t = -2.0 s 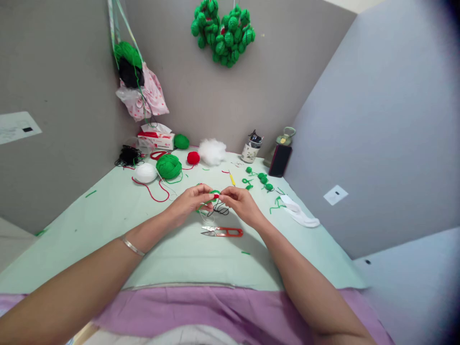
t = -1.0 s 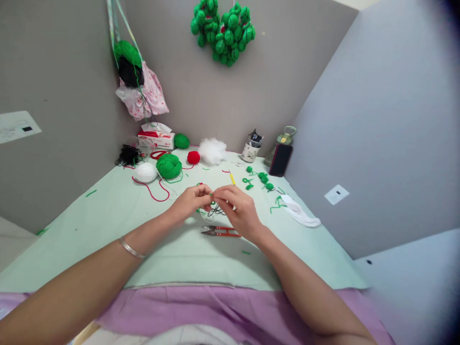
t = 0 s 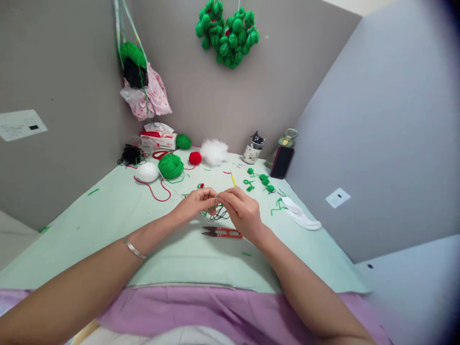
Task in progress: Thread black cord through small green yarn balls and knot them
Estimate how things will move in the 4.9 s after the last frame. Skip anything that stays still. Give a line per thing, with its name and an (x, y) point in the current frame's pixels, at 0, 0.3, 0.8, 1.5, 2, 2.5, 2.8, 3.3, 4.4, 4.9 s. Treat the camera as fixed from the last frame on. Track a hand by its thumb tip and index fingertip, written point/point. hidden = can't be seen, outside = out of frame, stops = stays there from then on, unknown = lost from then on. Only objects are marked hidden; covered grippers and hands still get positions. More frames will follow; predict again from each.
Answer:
small green and red crocheted watermelon piece: (216, 198) (216, 199) (202, 183) (211, 187) (215, 190) (213, 193) (213, 193) (215, 193) (190, 163) (215, 196)
black cord with needle: (221, 213) (212, 218) (218, 221) (226, 225) (221, 222) (218, 219) (218, 219) (222, 216) hidden (231, 203)
left hand: (222, 199)/(219, 203) (218, 201)/(213, 202) (205, 184)/(199, 187) (213, 190)/(208, 188) (218, 193)/(211, 191) (216, 196)/(211, 195) (216, 196)/(212, 196) (216, 196)/(214, 197) (191, 165)/(188, 162) (218, 192)/(215, 192)
right hand: (225, 199)/(216, 197) (220, 214)/(207, 215) unknown

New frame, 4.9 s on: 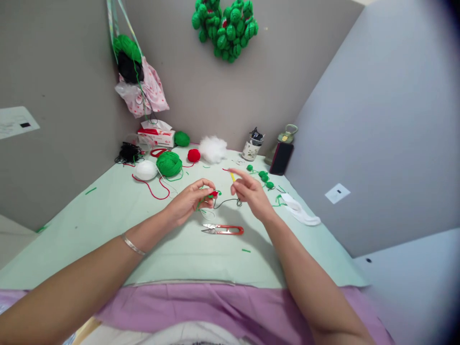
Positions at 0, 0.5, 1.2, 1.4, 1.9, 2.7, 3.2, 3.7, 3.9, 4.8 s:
right hand: (236, 184)/(228, 175) (223, 189)/(223, 195) (232, 188)/(228, 190) (231, 188)/(227, 190) (231, 188)/(226, 194) (228, 192)/(225, 195) (225, 192)/(230, 199) (224, 193)/(229, 199) (226, 193)/(225, 198) (224, 194)/(225, 193)

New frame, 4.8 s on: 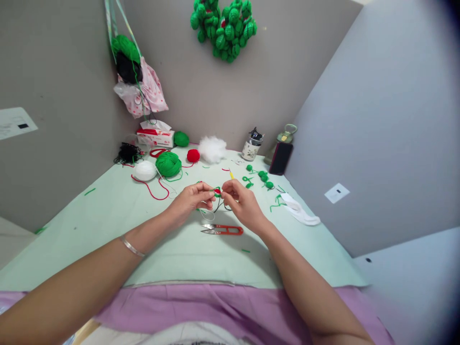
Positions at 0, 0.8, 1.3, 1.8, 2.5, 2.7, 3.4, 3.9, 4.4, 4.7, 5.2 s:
small green and red crocheted watermelon piece: (217, 193) (217, 193) (215, 193) (214, 193) (185, 170) (193, 171) (220, 193) (209, 188) stops
black cord with needle: (223, 206) (219, 209) (214, 211) (217, 211) (274, 174) (276, 178) (228, 210) (229, 208) (225, 209) stops
left hand: (217, 193)/(213, 195) (219, 197)/(214, 200) (217, 200)/(214, 201) (218, 199)/(212, 206) (188, 175)/(184, 180) (196, 177)/(193, 181) (220, 197)/(217, 198) (213, 188)/(209, 186) (214, 189)/(209, 186) (213, 189)/(208, 186) (216, 193)/(210, 189)
right hand: (223, 194)/(223, 193) (220, 196)/(219, 198) (219, 201)/(215, 206) (221, 200)/(216, 203) (350, 159)/(352, 166) (327, 160)/(330, 160) (223, 194)/(224, 198) (231, 190)/(227, 181) (226, 196)/(223, 200) stops

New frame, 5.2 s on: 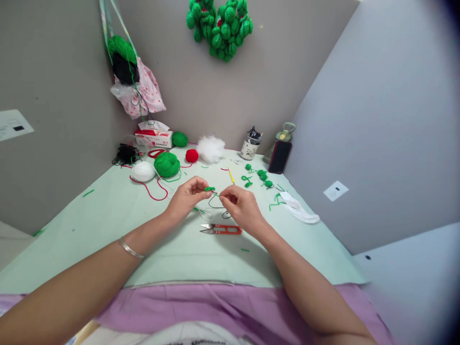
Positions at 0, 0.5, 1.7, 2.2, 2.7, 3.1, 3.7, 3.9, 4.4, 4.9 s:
small green and red crocheted watermelon piece: (209, 190) (213, 195) (198, 175) (204, 180) (213, 191) (213, 191) (219, 190) (214, 186) (218, 189) (222, 188)
black cord with needle: (223, 209) (223, 212) (247, 180) (238, 198) (226, 208) (226, 208) (225, 206) stops
left hand: (214, 193)/(208, 188) (217, 197)/(213, 195) (200, 180)/(199, 172) (205, 181)/(206, 180) (215, 195)/(215, 194) (214, 198)/(214, 197) (217, 197)/(213, 197) (214, 192)/(209, 192) (213, 193)/(209, 194) (214, 188)/(212, 196)
right hand: (224, 199)/(221, 202) (221, 198)/(219, 202) (294, 164)/(298, 174) (266, 173)/(267, 165) (219, 196)/(217, 198) (218, 196)/(216, 198) (221, 192)/(225, 195) (224, 191)/(224, 193) (218, 191)/(221, 195) (222, 188)/(224, 193)

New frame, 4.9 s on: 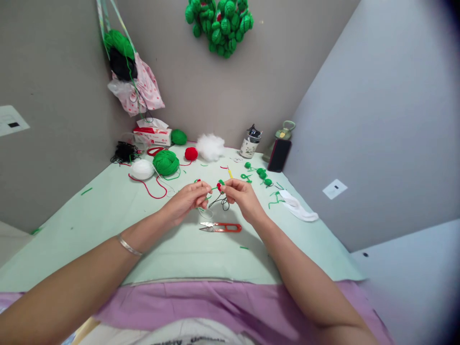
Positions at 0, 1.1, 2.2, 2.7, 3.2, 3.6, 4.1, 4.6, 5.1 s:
small green and red crocheted watermelon piece: (221, 186) (210, 190) (212, 191) (213, 192) (218, 202) (219, 208) (216, 196) (206, 189) (197, 183)
black cord with needle: (223, 203) (229, 201) (223, 203) (225, 204) (228, 207) (228, 212) (222, 209) (213, 213) (219, 193)
left hand: (213, 186)/(211, 194) (213, 190)/(209, 191) (214, 192)/(209, 191) (215, 194)/(212, 193) (218, 200)/(217, 202) (220, 206)/(219, 207) (217, 195)/(215, 195) (216, 195)/(212, 197) (201, 184)/(196, 185)
right hand: (221, 186)/(223, 191) (227, 185)/(225, 188) (222, 193)/(219, 197) (224, 193)/(222, 196) (225, 200)/(225, 204) (223, 205)/(224, 209) (226, 193)/(217, 195) (215, 200)/(212, 202) (253, 181)/(251, 190)

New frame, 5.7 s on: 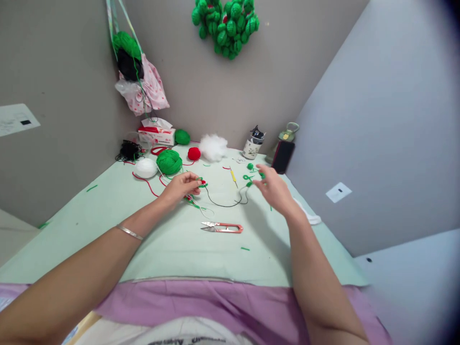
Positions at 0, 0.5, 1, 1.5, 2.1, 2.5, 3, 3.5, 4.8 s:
small green and red crocheted watermelon piece: (203, 183) (206, 183) (209, 185) (212, 187) (213, 190) (213, 191) (215, 192) (210, 185) (170, 186)
black cord with needle: (226, 205) (224, 206) (224, 206) (224, 206) (224, 206) (224, 206) (224, 206) (224, 206) (239, 202)
orange thread snips: (223, 227) (222, 218) (231, 188) (228, 190) (226, 192) (226, 192) (226, 193) (221, 217) (219, 231)
left hand: (205, 182)/(200, 182) (209, 185)/(202, 182) (210, 186)/(208, 185) (212, 189)/(209, 187) (213, 191)/(213, 189) (214, 191)/(214, 189) (215, 192)/(213, 191) (209, 187)/(208, 182) (219, 211)/(223, 197)
right hand: (257, 178)/(256, 172) (223, 220)/(223, 223) (227, 192)/(226, 185) (223, 194)/(222, 187) (221, 196)/(221, 191) (221, 196)/(221, 193) (222, 195)/(220, 194) (220, 221)/(215, 218) (256, 169)/(256, 171)

